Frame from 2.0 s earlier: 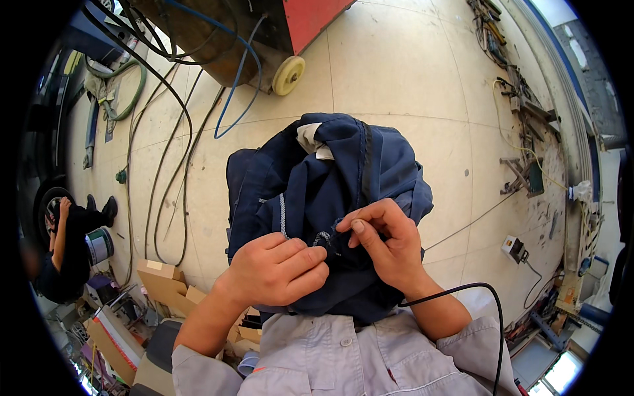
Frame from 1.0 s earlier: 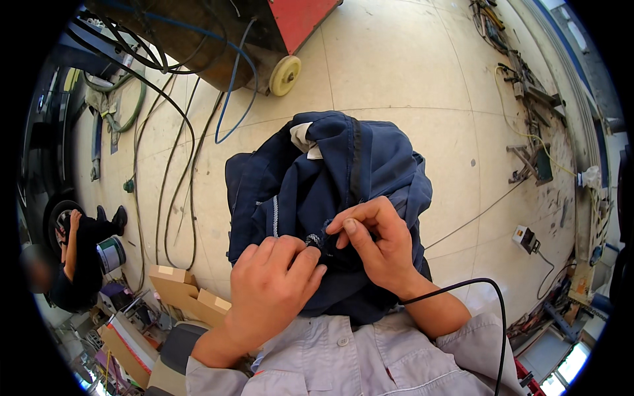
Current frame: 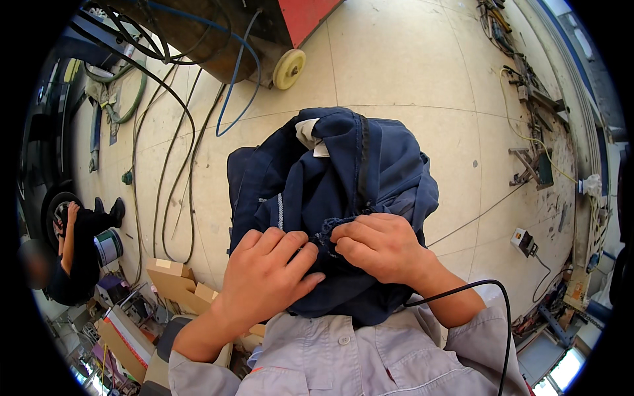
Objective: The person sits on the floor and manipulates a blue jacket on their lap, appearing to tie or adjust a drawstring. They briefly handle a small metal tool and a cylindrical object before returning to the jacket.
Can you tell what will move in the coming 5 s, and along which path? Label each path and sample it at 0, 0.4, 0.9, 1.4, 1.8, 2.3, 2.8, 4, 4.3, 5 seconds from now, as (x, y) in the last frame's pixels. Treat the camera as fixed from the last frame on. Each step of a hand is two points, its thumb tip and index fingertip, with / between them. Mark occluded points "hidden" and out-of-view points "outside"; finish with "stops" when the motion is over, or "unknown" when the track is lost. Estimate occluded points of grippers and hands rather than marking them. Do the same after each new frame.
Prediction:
navy blue jacket: (332, 209) (332, 210) (332, 210) (334, 210) (332, 214) (328, 226) (330, 224) (328, 220) stops
sewing needle with thread: hidden hidden hidden (359, 249) (408, 231) (327, 207) (327, 260) (328, 239) (322, 235) hidden
left hand: (315, 276)/(311, 250) (317, 268)/(313, 248) (314, 239)/(312, 225) (321, 250)/(315, 243) (317, 252)/(312, 243) (304, 259)/(307, 243) (329, 296)/(332, 280) (312, 237)/(310, 233) stops
right hand: (345, 255)/(345, 244) (348, 256)/(349, 248) (347, 257)/(350, 250) (364, 250)/(368, 245) (415, 219)/(417, 217) (334, 193)/(335, 192) (332, 259)/(337, 256) (337, 242)/(345, 240) (334, 240)/(335, 233) (337, 237)/(335, 226)

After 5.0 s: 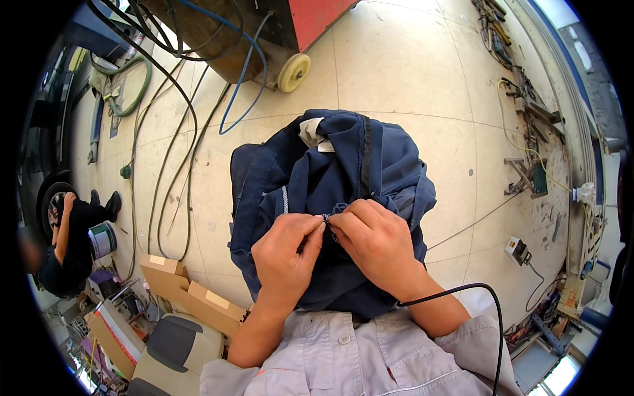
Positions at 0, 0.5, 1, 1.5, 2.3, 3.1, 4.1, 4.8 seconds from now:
left hand: (319, 225)/(317, 219) (332, 236)/(333, 231) (327, 244)/(330, 237) (316, 259)/(320, 255) (317, 239)/(321, 235) (315, 238)/(321, 222) (311, 235)/(317, 228) (319, 250)/(324, 237)
right hand: (341, 229)/(339, 218) (344, 225)/(335, 212) (342, 217)/(345, 213) (344, 203)/(347, 203) (336, 199)/(344, 195) (344, 212)/(351, 207) (344, 216)/(355, 211) (344, 238)/(348, 233)

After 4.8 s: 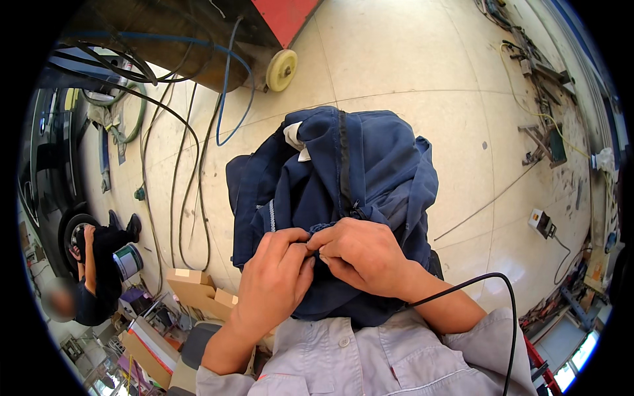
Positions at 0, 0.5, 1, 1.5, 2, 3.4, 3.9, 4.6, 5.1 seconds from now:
navy blue jacket: (331, 210) (329, 211) (328, 211) (329, 211) (328, 212) (316, 222) (316, 222) (316, 222) (323, 219)
sewing needle with thread: hidden hidden hidden hidden (380, 237) (359, 215) (330, 253) (273, 226) (309, 233)
left hand: (307, 262)/(309, 251) (318, 270)/(316, 255) (308, 257)/(310, 246) (320, 251)/(314, 240) (305, 257)/(300, 249) unknown
right hand: (328, 251)/(328, 248) (339, 249)/(337, 244) (343, 251)/(343, 249) (342, 255)/(342, 251) (383, 229)/(391, 226) (367, 200)/(366, 204) (344, 241)/(342, 234) (275, 203)/(275, 207) (309, 220)/(310, 218)

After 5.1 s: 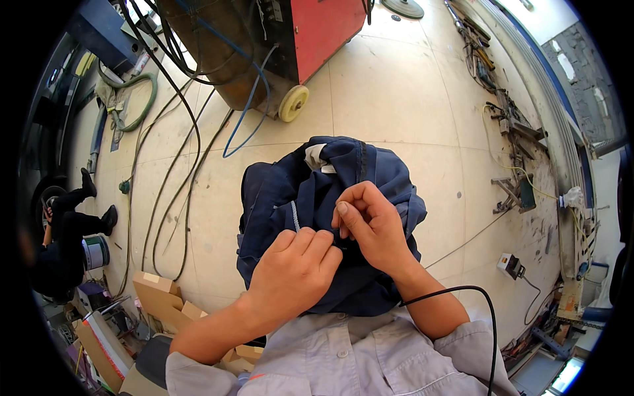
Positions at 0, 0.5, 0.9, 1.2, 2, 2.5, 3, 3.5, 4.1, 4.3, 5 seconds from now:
sewing needle with thread: (338, 219) (338, 233) (338, 233) (338, 234) (337, 235) (334, 231) (332, 232) (344, 217) (332, 214) (329, 221) (330, 224)
left hand: (322, 260)/(324, 257) (331, 234)/(328, 233) (329, 232)/(325, 230) (333, 239)/(329, 236) (331, 246)/(332, 244) (330, 249)/(329, 245) (331, 249)/(330, 246) (328, 256)/(329, 253) (312, 255)/(313, 254) (307, 252)/(308, 250) (313, 243)/(315, 238)
right hand: (340, 207)/(341, 207) (352, 235)/(351, 230) (352, 242)/(349, 235) (347, 238)/(344, 227) (349, 236)/(336, 227) (347, 237)/(335, 221) (336, 230)/(336, 226) (351, 199)/(355, 205) (334, 206)/(340, 210) (331, 215)/(341, 216) (333, 220)/(344, 219)

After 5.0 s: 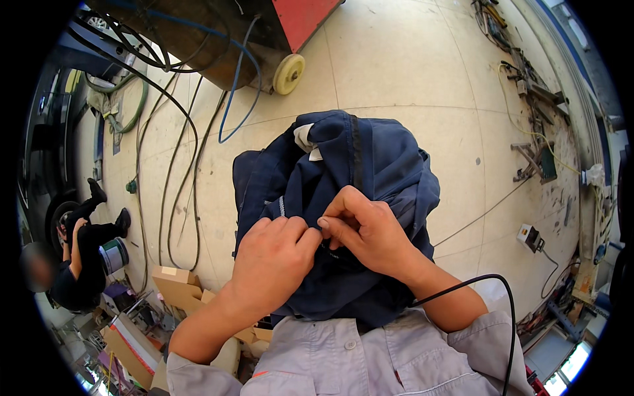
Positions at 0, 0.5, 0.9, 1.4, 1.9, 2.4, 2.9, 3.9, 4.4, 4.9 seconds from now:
navy blue jacket: (335, 215) (334, 214) (334, 214) (335, 214) (337, 214) (338, 215) (336, 213) (334, 211) (340, 202) (340, 202)
sewing needle with thread: (320, 229) (323, 225) (324, 222) (326, 236) (334, 243) hidden hidden (382, 218) hidden hidden
left hand: (306, 245)/(306, 243) (307, 251)/(313, 249) (303, 248)/(312, 245) (308, 248)/(315, 245) (311, 247)/(319, 242) (327, 243)/(327, 232) (328, 252)/(322, 243) (318, 248)/(312, 240) outside outside
right hand: (323, 223)/(337, 221) (325, 217)/(338, 216) (327, 216)/(340, 213) (332, 238)/(348, 230) (341, 244)/(353, 236) (342, 247)/(351, 240) (348, 250)/(359, 244) (389, 208)/(394, 210) (405, 174)/(403, 170) (411, 175)/(405, 177)

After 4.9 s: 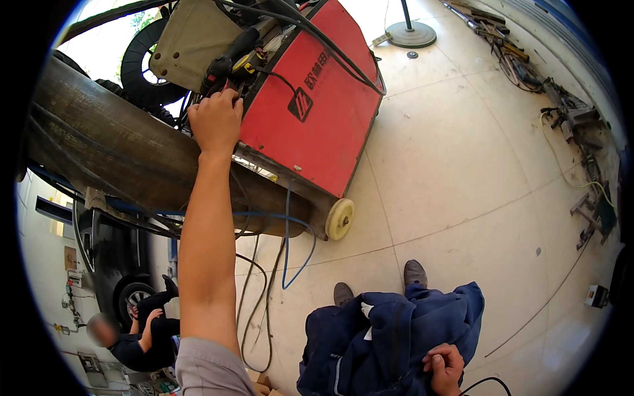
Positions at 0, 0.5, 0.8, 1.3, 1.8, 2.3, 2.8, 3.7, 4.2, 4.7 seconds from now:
navy blue jacket: (386, 346) (386, 346) (386, 346) (384, 355) (383, 371) (383, 378) (381, 383) outside outside outside
flat metal blade: hidden (289, 136) (423, 388) outside outside outside outside outside outside outside
left hand: (236, 100)/(227, 96) (254, 184)/(248, 168) (397, 392)/(406, 395) (376, 388)/(372, 382) outside outside outside outside outside outside
right hand: (433, 354)/(429, 354) (434, 356)/(428, 355) (424, 384)/(409, 382) outside outside outside/(352, 390) outside/(342, 393) outside outside outside

